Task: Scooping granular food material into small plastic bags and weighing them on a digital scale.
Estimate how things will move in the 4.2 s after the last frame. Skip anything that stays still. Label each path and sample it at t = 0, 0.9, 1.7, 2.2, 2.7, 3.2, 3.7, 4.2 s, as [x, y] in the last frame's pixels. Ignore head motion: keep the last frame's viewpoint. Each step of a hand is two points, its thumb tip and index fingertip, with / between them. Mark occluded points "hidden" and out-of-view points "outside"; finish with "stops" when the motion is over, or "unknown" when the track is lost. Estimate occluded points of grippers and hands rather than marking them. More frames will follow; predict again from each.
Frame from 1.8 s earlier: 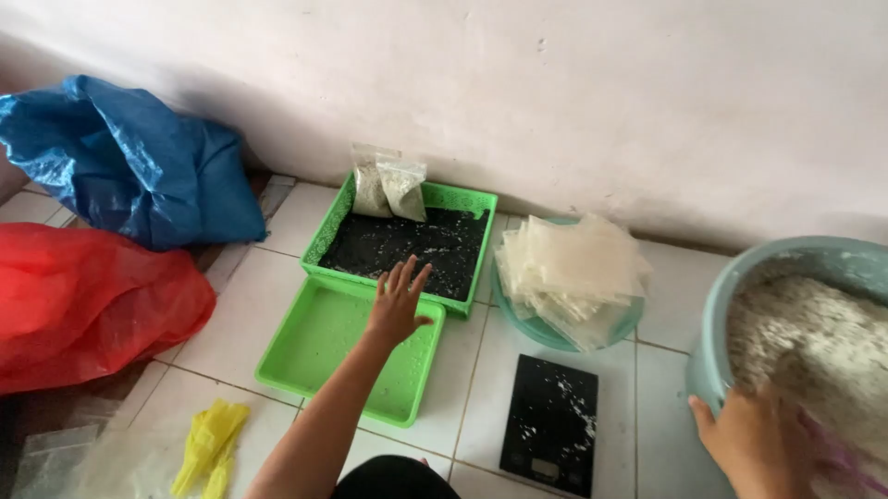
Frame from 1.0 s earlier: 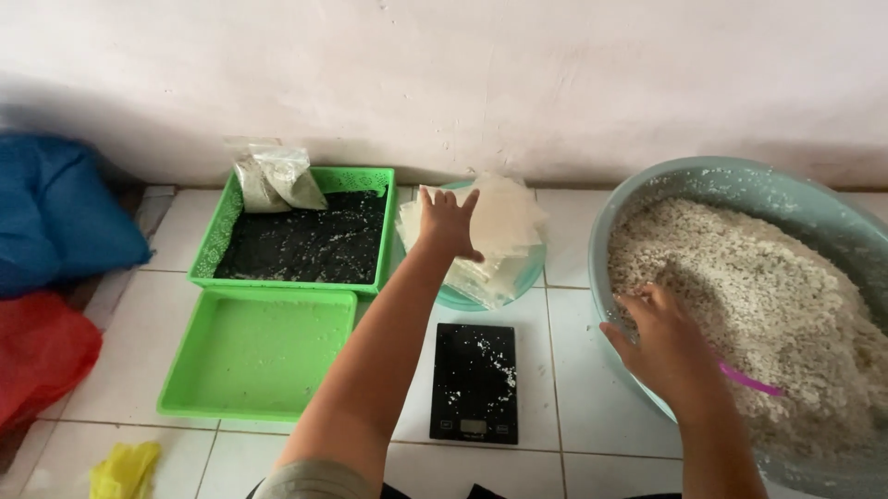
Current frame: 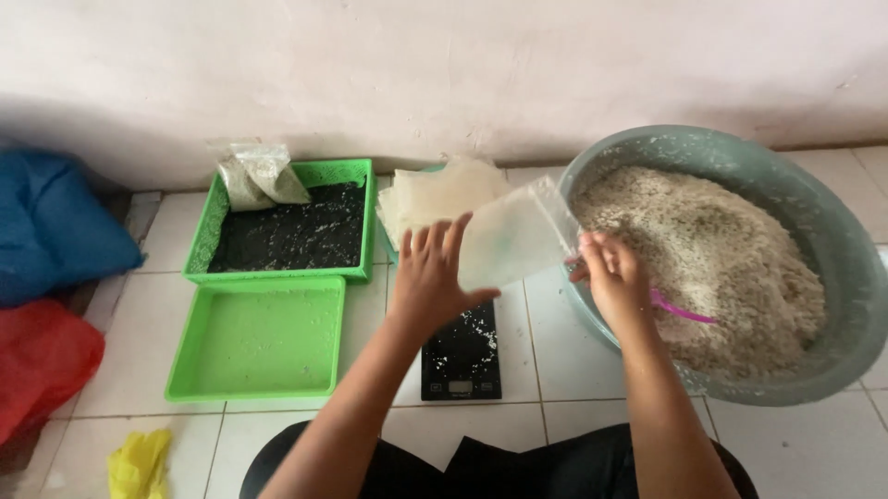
small clear plastic zip bag: [516, 236] [499, 291] [550, 290] [561, 287] [559, 299] [562, 306] [569, 307] [572, 314]
pink plastic scoop: [672, 308] [672, 308] [672, 308] [690, 285] [743, 293] [684, 297] [696, 295] [658, 281]
left hand: [495, 300]/[466, 212] [532, 333]/[480, 249] [563, 326]/[545, 254] [585, 329]/[553, 254] [582, 329]/[560, 262] [580, 337]/[561, 268] [590, 334]/[565, 274] [593, 342]/[568, 278]
right hand: [584, 242]/[587, 237] [508, 310]/[516, 301] [676, 308]/[687, 301] [690, 314]/[688, 310] [747, 321]/[747, 330] [704, 312]/[710, 319] [727, 316]/[731, 331] [685, 295]/[700, 310]

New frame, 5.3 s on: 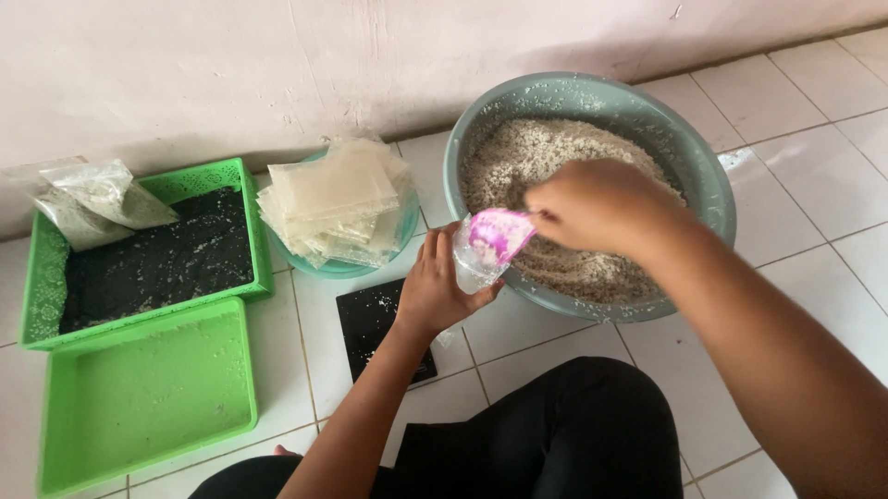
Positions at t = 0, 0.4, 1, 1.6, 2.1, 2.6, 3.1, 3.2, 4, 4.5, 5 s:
small clear plastic zip bag: [475, 263] [478, 266] [482, 268] [485, 275] [487, 280] [487, 275] [482, 271] [478, 268] [481, 263] [495, 239] [545, 198]
pink plastic scoop: [506, 233] [635, 238] [561, 256] [585, 233] [552, 234] [540, 237] [488, 255] [486, 248] [544, 231] [590, 214] [632, 196]
left hand: [498, 288]/[460, 225] [504, 289]/[463, 231] [508, 295]/[471, 233] [509, 300]/[471, 242] [514, 308]/[474, 245] [508, 305]/[473, 240] [507, 293]/[465, 231] [506, 288]/[460, 227] [509, 287]/[463, 226] [524, 262]/[472, 202] [578, 227]/[522, 160]
right hand: [550, 218]/[565, 236] [669, 233]/[694, 251] [572, 256]/[584, 274] [619, 241]/[624, 254] [588, 230]/[598, 244] [574, 225]/[578, 234] [505, 246]/[516, 254] [507, 234]/[522, 247] [565, 242]/[568, 247] [619, 238]/[620, 227] [637, 226]/[641, 218]

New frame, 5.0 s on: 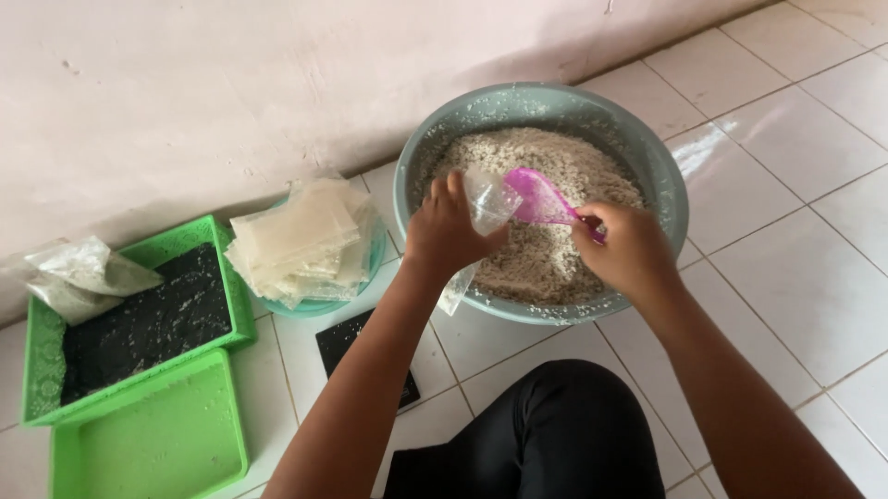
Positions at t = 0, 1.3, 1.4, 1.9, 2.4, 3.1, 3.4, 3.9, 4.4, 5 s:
small clear plastic zip bag: [484, 212] [416, 275] [415, 277] [418, 269] [430, 275] [429, 282] [430, 283] [438, 287] [440, 289] [435, 277]
pink plastic scoop: [545, 202] [508, 278] [508, 278] [508, 278] [508, 278] [490, 247] [478, 262] [475, 248] [442, 262] [329, 293]
left hand: [520, 235]/[458, 180] [451, 297]/[401, 248] [450, 298]/[402, 250] [464, 304]/[388, 243] [449, 306]/[411, 257] [441, 314]/[410, 262] [438, 314]/[410, 263] [445, 319]/[417, 266] [448, 320]/[420, 267] [450, 304]/[413, 257]
right hand: [570, 227]/[575, 218] [434, 290]/[433, 267] [431, 288]/[428, 279] [437, 271]/[441, 271] [546, 249]/[554, 235] [526, 254]/[529, 250] [530, 261]/[541, 265] [550, 245]/[560, 261] [525, 255]/[542, 271] [460, 256]/[474, 268]

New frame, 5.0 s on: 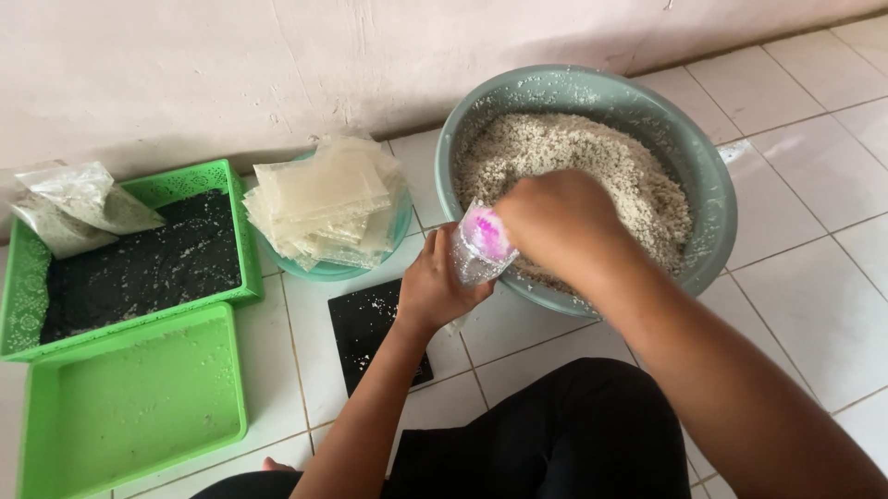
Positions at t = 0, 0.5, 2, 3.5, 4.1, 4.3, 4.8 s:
pink plastic scoop: [487, 231] [596, 248] [567, 211] [547, 230] [572, 201] [561, 205] [518, 217]
right hand: [523, 231]/[538, 245] [620, 246]/[635, 254] [591, 212]/[611, 231] [559, 243]/[570, 255] [593, 218]/[608, 237] [584, 224]/[598, 241] [538, 220]/[558, 236]

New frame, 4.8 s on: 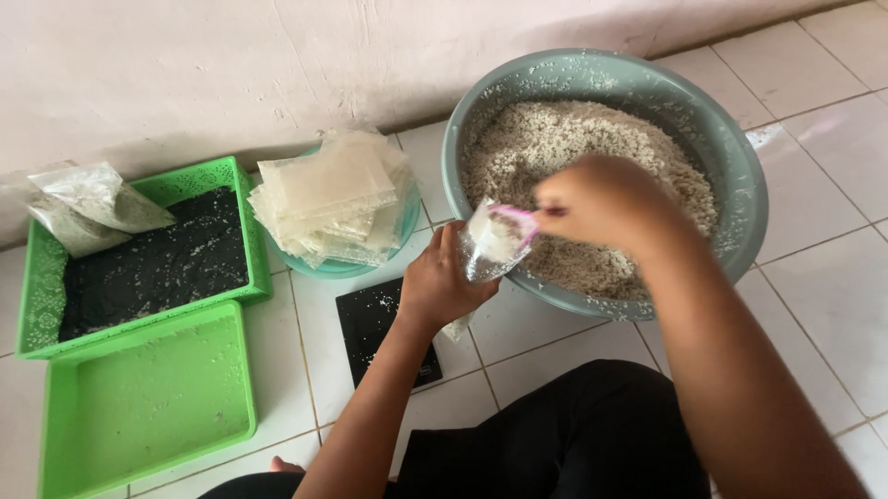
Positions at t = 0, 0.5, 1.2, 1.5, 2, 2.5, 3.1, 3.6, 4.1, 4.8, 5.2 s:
small clear plastic zip bag: [490, 248] [480, 243] [482, 246] [484, 249] [487, 257] [489, 252] [477, 247] [467, 240] [476, 244] stops
pink plastic scoop: [512, 225] [544, 187] [543, 239] [563, 231] [566, 206] [529, 222] [488, 228] [579, 202] [541, 212] [550, 198] [503, 229]
left hand: [497, 283]/[464, 231] [496, 274]/[455, 224] [486, 282]/[457, 229] [490, 284]/[458, 232] [490, 290]/[463, 236] [495, 284]/[462, 232] [492, 272]/[454, 222] [481, 272]/[443, 220] [490, 278]/[454, 223] stops
right hand: [548, 217]/[569, 234] [598, 179]/[621, 214] [557, 244]/[576, 252] [588, 239]/[603, 251] [605, 213]/[627, 240] [564, 223]/[588, 244] [524, 212]/[547, 236] [614, 202]/[635, 234] [564, 222]/[576, 233] [594, 209]/[610, 230] [537, 238]/[558, 260]

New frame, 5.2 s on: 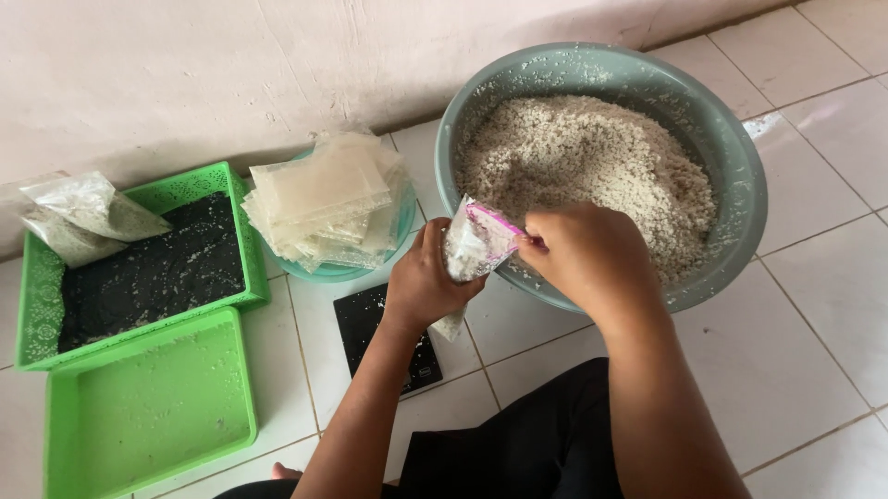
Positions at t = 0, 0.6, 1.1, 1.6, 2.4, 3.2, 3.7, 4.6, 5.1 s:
small clear plastic zip bag: [475, 249] [471, 245] [484, 230] [522, 181] [521, 204] [521, 183] [340, 276] [288, 363] [335, 347]
pink plastic scoop: [497, 229] [497, 220] [581, 154] [635, 195] [591, 187] [606, 175] [542, 244] stops
left hand: [485, 281]/[450, 229] [485, 272]/[447, 222] [496, 262]/[455, 211] [535, 213]/[487, 140] [534, 246]/[496, 179] [525, 219]/[495, 147] [370, 309]/[312, 238] [280, 358]/[250, 326] [312, 317]/[312, 314]
right hand: [532, 237]/[553, 259] [547, 229]/[559, 256] [616, 173]/[625, 183] [680, 229]/[677, 218] [620, 207]/[618, 196] [649, 204]/[641, 187] [543, 204]/[559, 182] [307, 321]/[313, 333] [342, 310]/[351, 313]

